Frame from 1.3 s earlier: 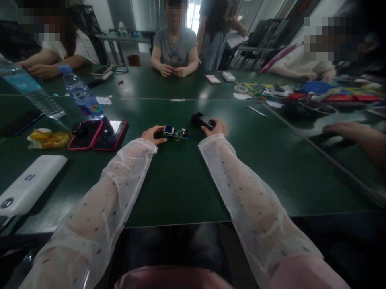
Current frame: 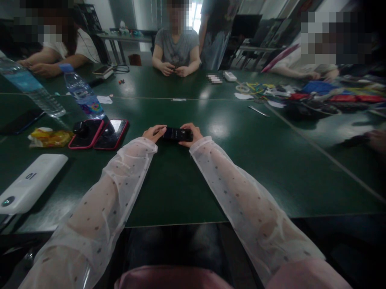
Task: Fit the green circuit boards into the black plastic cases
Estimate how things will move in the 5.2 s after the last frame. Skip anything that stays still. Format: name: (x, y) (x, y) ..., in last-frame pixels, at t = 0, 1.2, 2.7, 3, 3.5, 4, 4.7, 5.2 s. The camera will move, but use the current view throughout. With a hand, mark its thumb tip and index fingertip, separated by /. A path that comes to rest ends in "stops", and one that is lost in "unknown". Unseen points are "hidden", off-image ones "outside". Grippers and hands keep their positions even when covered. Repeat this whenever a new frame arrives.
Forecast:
black plastic case cover: (177, 134) (176, 136) (198, 119) (200, 124) (200, 124) (200, 124) (177, 133) (176, 136)
right hand: (181, 144)/(181, 130) (179, 136)/(182, 131) (196, 124)/(205, 117) (198, 129)/(208, 121) (197, 130)/(207, 120) (198, 131)/(206, 121) (179, 142)/(180, 128) (179, 135)/(180, 127)

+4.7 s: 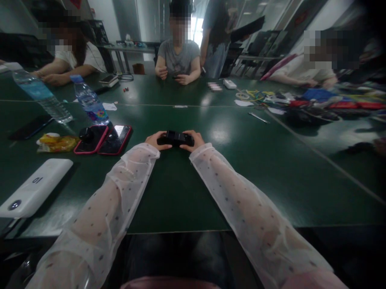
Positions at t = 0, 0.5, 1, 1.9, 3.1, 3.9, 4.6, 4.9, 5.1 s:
black plastic case cover: (179, 139) (178, 142) (179, 143) (179, 142) (208, 121) (203, 130) (187, 129) (181, 137) (180, 140)
left hand: (171, 146)/(167, 133) (170, 138)/(169, 134) (172, 141)/(169, 133) (169, 137)/(170, 136) (169, 148)/(168, 134) stops
right hand: (181, 148)/(182, 135) (181, 142)/(182, 133) (181, 144)/(182, 136) (180, 144)/(181, 138) (205, 125)/(214, 121) (201, 134)/(210, 126) (188, 137)/(193, 124) (182, 145)/(183, 131) (182, 148)/(182, 135)

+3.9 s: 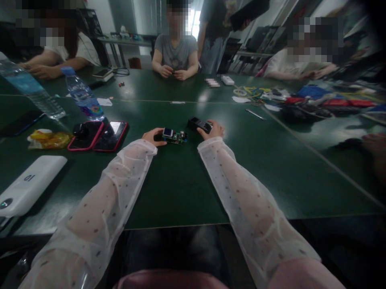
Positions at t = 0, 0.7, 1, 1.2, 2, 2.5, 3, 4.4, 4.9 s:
black plastic case cover: (200, 126) (184, 125) (178, 133) (177, 136) (175, 139) (175, 139) (176, 138) (178, 134) (196, 123)
left hand: (166, 144)/(165, 131) (166, 144)/(165, 131) (166, 145)/(164, 131) (168, 143)/(165, 130) (168, 137)/(167, 130) (168, 137)/(167, 130) (168, 136)/(167, 131) (166, 144)/(164, 130) (166, 144)/(165, 131)
right hand: (198, 130)/(207, 122) (185, 133)/(190, 120) (179, 141)/(180, 127) (179, 144)/(179, 131) (177, 140)/(179, 132) (178, 141)/(179, 133) (178, 140)/(181, 131) (178, 141)/(181, 130) (195, 128)/(202, 121)

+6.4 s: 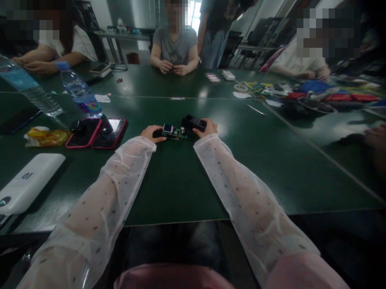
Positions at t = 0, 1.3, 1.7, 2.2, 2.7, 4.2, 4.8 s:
black plastic case cover: (194, 124) (176, 133) (175, 134) (176, 135) (176, 135) (175, 131) (178, 130)
left hand: (165, 139)/(163, 130) (167, 132)/(166, 127) (168, 135)/(166, 128) (168, 136)/(167, 128) (168, 138)/(167, 128) (168, 136)/(165, 127) (167, 141)/(164, 127)
right hand: (193, 131)/(200, 120) (177, 143)/(179, 128) (179, 133)/(180, 127) (179, 135)/(181, 127) (179, 136)/(182, 128) (180, 130)/(181, 128) (178, 137)/(182, 126)

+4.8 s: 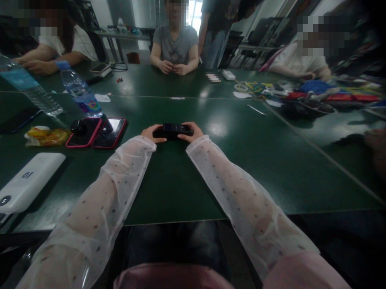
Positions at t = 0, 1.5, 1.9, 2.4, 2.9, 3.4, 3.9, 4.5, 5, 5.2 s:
black plastic case cover: (177, 130) (198, 122) (197, 122) (186, 119) (179, 128) (177, 133) stops
left hand: (166, 140)/(163, 127) (166, 139)/(165, 127) (166, 139)/(165, 127) (165, 139)/(164, 126) (166, 140)/(164, 126) (166, 133)/(166, 126) (166, 134)/(166, 126) (167, 136)/(166, 127) (167, 134)/(166, 127) (166, 132)/(166, 127)
right hand: (177, 137)/(181, 126) (196, 129)/(204, 119) (196, 129)/(204, 119) (185, 127)/(191, 115) (179, 137)/(182, 124) (176, 141)/(180, 127) (180, 133)/(181, 127) (178, 137)/(180, 127) stops

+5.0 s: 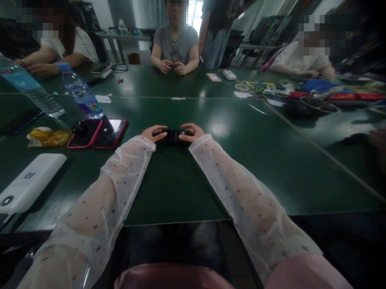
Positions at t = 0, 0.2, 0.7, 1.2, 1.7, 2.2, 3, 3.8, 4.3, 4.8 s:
black plastic case cover: (176, 136) (175, 136) (176, 133) (177, 131) (178, 131) (178, 131) (199, 117) (197, 123) stops
right hand: (178, 138)/(181, 127) (178, 137)/(181, 129) (179, 134)/(181, 128) (178, 140)/(180, 126) (178, 139)/(180, 126) (179, 140)/(180, 127) (196, 122)/(206, 116) (196, 132)/(203, 119) stops

